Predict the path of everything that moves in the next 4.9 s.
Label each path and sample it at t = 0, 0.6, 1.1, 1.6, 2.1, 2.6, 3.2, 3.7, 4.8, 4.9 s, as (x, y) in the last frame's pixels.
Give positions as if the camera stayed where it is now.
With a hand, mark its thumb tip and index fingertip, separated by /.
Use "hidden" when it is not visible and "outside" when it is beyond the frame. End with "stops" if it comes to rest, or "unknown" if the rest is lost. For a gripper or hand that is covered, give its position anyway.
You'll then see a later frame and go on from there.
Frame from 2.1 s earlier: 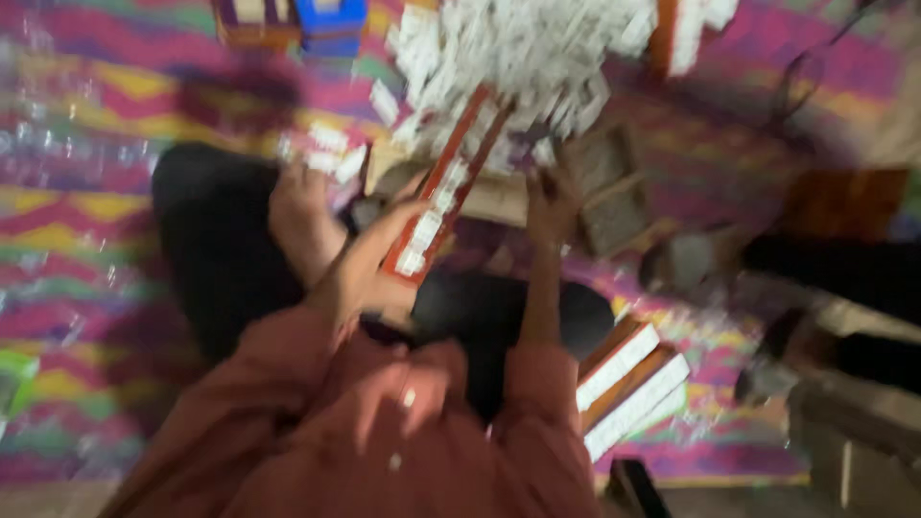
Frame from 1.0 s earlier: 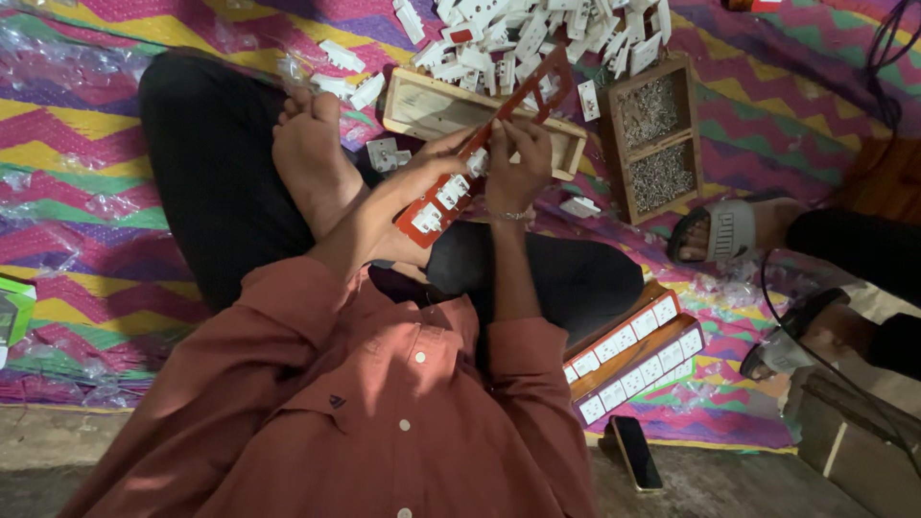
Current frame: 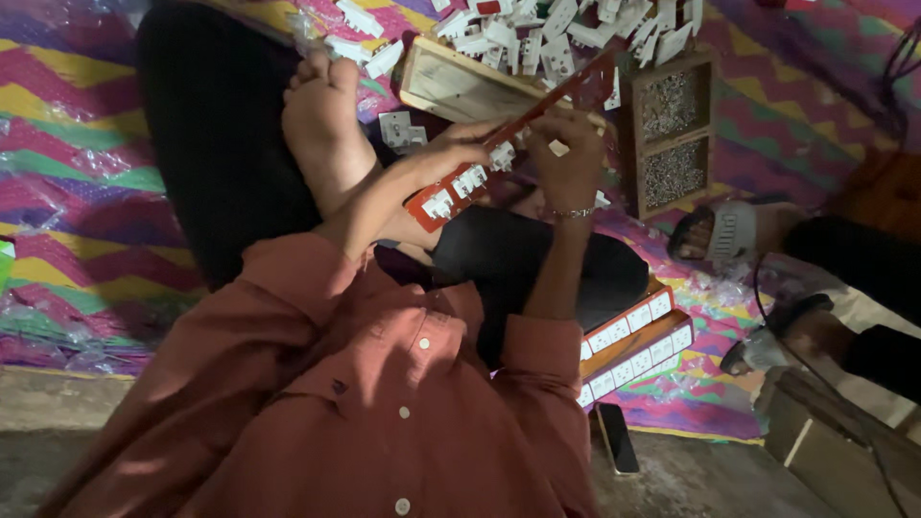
red switchboard faceplate with white sockets: (507, 147) (507, 151) (508, 142) (507, 142) (502, 139) (501, 136) (497, 128) (495, 136) (515, 54) (512, 60)
left hand: (485, 163)/(517, 120) (484, 162)/(515, 116) (489, 152)/(521, 108) (492, 150)/(522, 105) (486, 144)/(517, 99) (482, 144)/(512, 103) (483, 137)/(511, 92) (474, 147)/(506, 102) (479, 81)/(539, 45) (481, 92)/(537, 62)
right hand: (533, 133)/(536, 123) (530, 126)/(537, 118) (529, 127)/(535, 119) (533, 105)/(540, 112) (541, 100)/(550, 89) (538, 104)/(545, 92) (520, 105)/(529, 93) (531, 101)/(537, 96) (560, 65)/(573, 59) (597, 91)/(610, 88)

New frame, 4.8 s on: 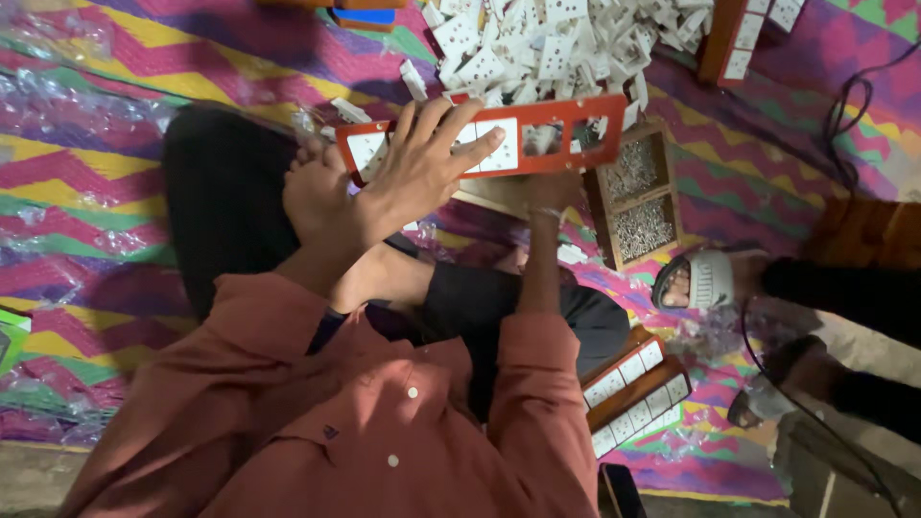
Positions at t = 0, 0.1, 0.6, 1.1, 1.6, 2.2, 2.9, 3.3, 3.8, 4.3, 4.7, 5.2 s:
red switchboard faceplate with white sockets: (482, 141) (480, 145) (479, 217) (450, 236) (422, 200) (437, 224) (398, 258) (377, 266) (385, 294) (393, 295) (399, 277) (399, 277)
white switch module: hidden hidden (566, 227) (513, 222) (483, 251) (497, 245) (454, 265) (436, 275) (441, 303) (446, 296) (451, 278) (451, 277)
left hand: (454, 163)/(500, 133) (456, 172)/(501, 146) (463, 262)/(506, 216) (432, 255)/(472, 206) (429, 221)/(476, 205) (434, 236)/(478, 206) (426, 289)/(453, 228) (405, 306)/(433, 240) (401, 324)/(440, 274) (413, 330)/(438, 271) (422, 306)/(443, 253) (422, 319)/(445, 259)
right hand: (530, 144)/(542, 139) (565, 164)/(577, 160) (552, 235)/(569, 243) (510, 228)/(519, 224) (491, 260)/(481, 252) (513, 252)/(544, 228) (542, 209)/(545, 195) (604, 183)/(612, 179) (620, 177)/(620, 171) (613, 172)/(616, 170) (617, 167)/(632, 175) (631, 173)/(634, 166)

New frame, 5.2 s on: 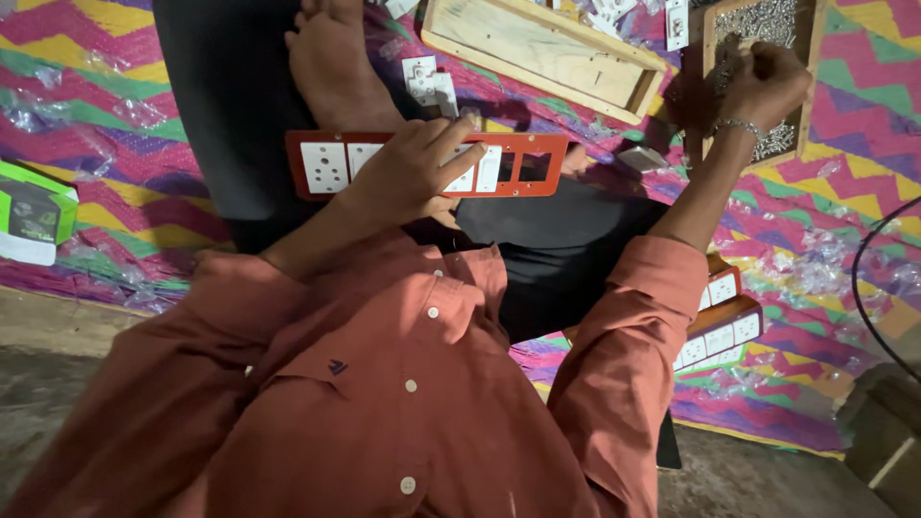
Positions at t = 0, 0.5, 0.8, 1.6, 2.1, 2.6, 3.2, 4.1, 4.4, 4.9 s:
red switchboard faceplate with white sockets: (427, 164) (426, 165) (426, 166) (423, 163) (430, 181) (429, 184) (430, 183) (426, 187) (425, 186) (439, 183)
white switch module: (488, 168) (487, 169) (487, 170) (486, 164) (488, 184) (487, 186) (487, 188) (488, 192) (493, 187) (502, 184)
left hand: (452, 215)/(481, 145) (450, 209)/(480, 145) (452, 209)/(487, 155) (454, 204)/(469, 149) (450, 224)/(473, 161) (446, 224)/(476, 166) (447, 229)/(478, 166) (451, 217)/(479, 172) (453, 207)/(479, 169) (456, 220)/(489, 171)
right hand: (748, 44)/(754, 32) (758, 51)/(765, 30) (762, 44)/(757, 32) (697, 85)/(683, 96) (497, 191)/(505, 185) (497, 191)/(505, 186) (507, 191)/(511, 186) (490, 179)/(502, 174) (491, 180)/(501, 173) (550, 194)/(561, 192)

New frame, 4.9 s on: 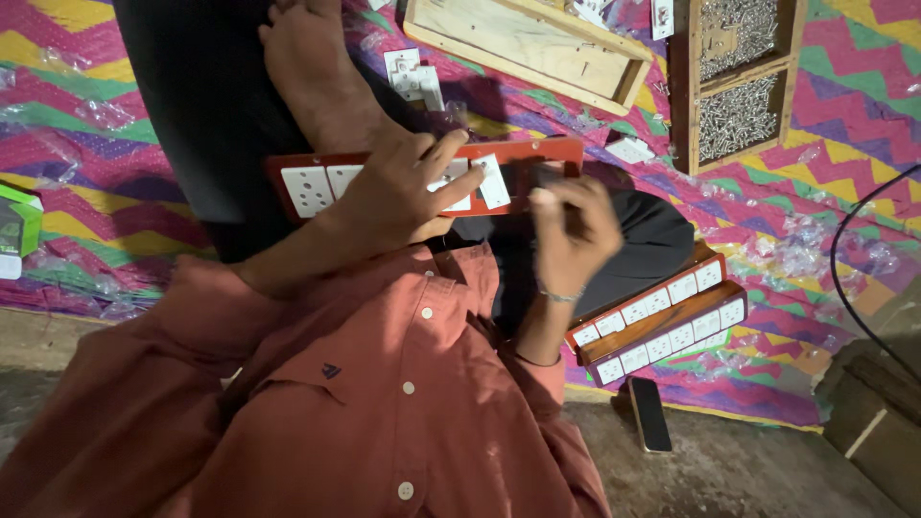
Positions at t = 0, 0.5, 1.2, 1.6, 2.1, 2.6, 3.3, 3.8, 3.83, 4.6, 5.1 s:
red switchboard faceplate with white sockets: (426, 181) (486, 135) (470, 117) (482, 118) (483, 123) (485, 122) (469, 126) (465, 123) stops
white switch module: (491, 181) (508, 137) (486, 83) (499, 89) (499, 99) (500, 93) (488, 85) (486, 79) (485, 78) (488, 66) (498, 56)
left hand: (445, 219)/(477, 169) (479, 205)/(489, 109) (451, 114)/(509, 122) (460, 129)/(507, 94) (456, 132)/(506, 124) (457, 150)/(504, 123) (451, 134)/(490, 120) (450, 127)/(488, 115) (451, 128)/(490, 116) (458, 106)/(493, 104) (470, 94)/(505, 86)
right hand: (540, 190)/(550, 188) (729, 125)/(717, 137) (689, 102)/(683, 115) (675, 108)/(669, 118) (674, 108)/(667, 120) (671, 110)/(668, 120) (708, 42)/(713, 37) (703, 28)/(706, 17) (704, 26)/(706, 15) (704, 18)/(706, 30) (688, 17)/(694, 2)

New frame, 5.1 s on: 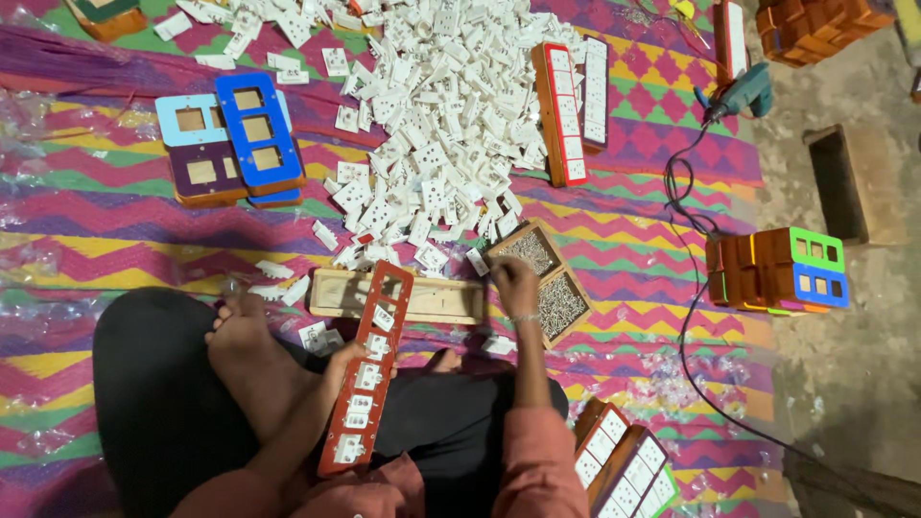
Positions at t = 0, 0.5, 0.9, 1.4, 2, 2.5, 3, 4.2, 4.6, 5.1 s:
right hand: (495, 266)/(494, 259) (402, 324)/(402, 325) (401, 327)/(400, 326) (400, 327)/(402, 323) (399, 328)/(404, 327) (400, 332)/(401, 320) (402, 329)/(406, 323) (401, 331)/(401, 324) (401, 331)/(402, 325) (399, 326)/(410, 334)

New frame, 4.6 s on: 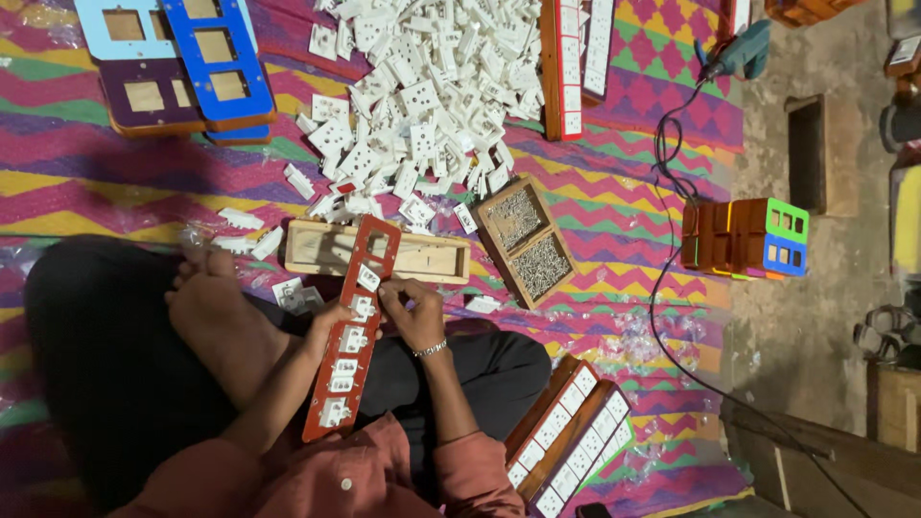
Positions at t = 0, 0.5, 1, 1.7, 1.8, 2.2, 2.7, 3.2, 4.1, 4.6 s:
right hand: (384, 290)/(384, 284) (382, 285)/(392, 293) (373, 302)/(381, 272) (366, 312)/(375, 278) (367, 313)/(377, 282) (387, 313)/(386, 293) (395, 317)/(387, 286) (404, 315)/(389, 294) (411, 318)/(392, 295) (412, 322)/(401, 289)

